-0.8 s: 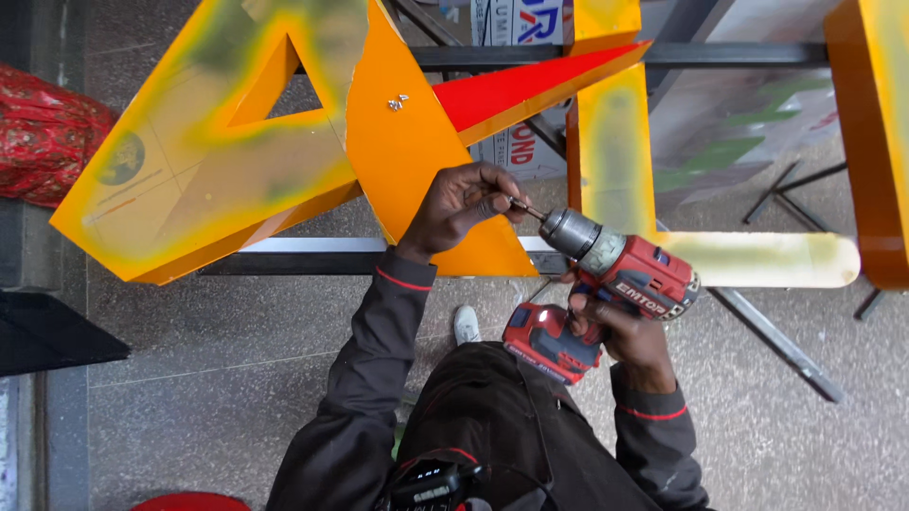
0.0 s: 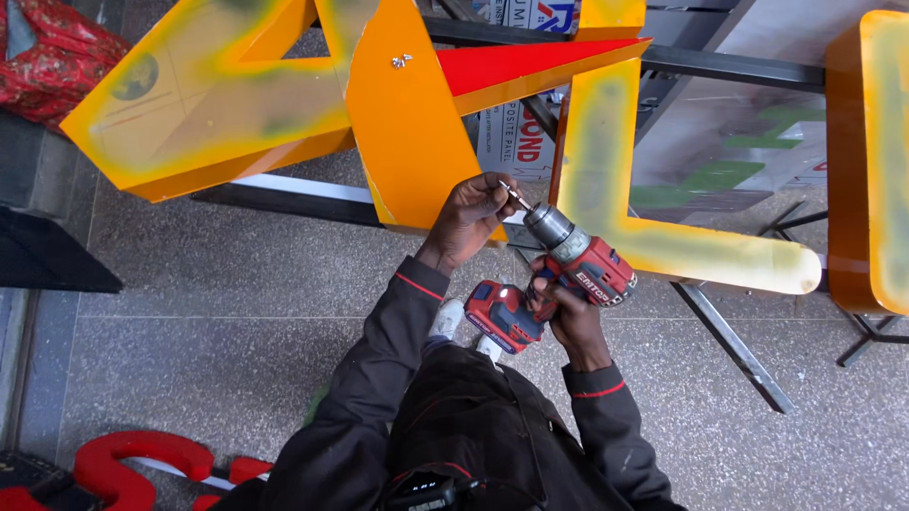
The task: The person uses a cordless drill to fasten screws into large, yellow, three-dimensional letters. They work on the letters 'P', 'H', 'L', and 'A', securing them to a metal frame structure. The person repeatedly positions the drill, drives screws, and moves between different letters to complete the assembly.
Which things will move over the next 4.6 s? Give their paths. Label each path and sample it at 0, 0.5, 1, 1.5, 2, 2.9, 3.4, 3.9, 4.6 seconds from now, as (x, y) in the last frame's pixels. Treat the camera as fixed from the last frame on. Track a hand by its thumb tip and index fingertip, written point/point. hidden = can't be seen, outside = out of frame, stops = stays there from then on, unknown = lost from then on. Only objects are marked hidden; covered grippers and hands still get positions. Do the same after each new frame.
red cordless drill: (571, 273) (568, 278) (527, 303) (500, 321) (456, 314) (441, 313) (432, 312) stops
small silver screw: (504, 186) (528, 185) (491, 222) (456, 241) (421, 239) (416, 234) stops
left hand: (506, 197)/(514, 190) (498, 204)/(511, 180) (411, 256)/(420, 280) (394, 221)/(420, 245) (400, 217)/(418, 240) stops
right hand: (537, 292)/(533, 273) (533, 294)/(533, 274) (493, 312)/(496, 298) (473, 315)/(483, 310) (443, 320)/(453, 299) (431, 317)/(439, 293) (428, 329)/(431, 300) (428, 329)/(435, 310) (433, 326)/(435, 307)

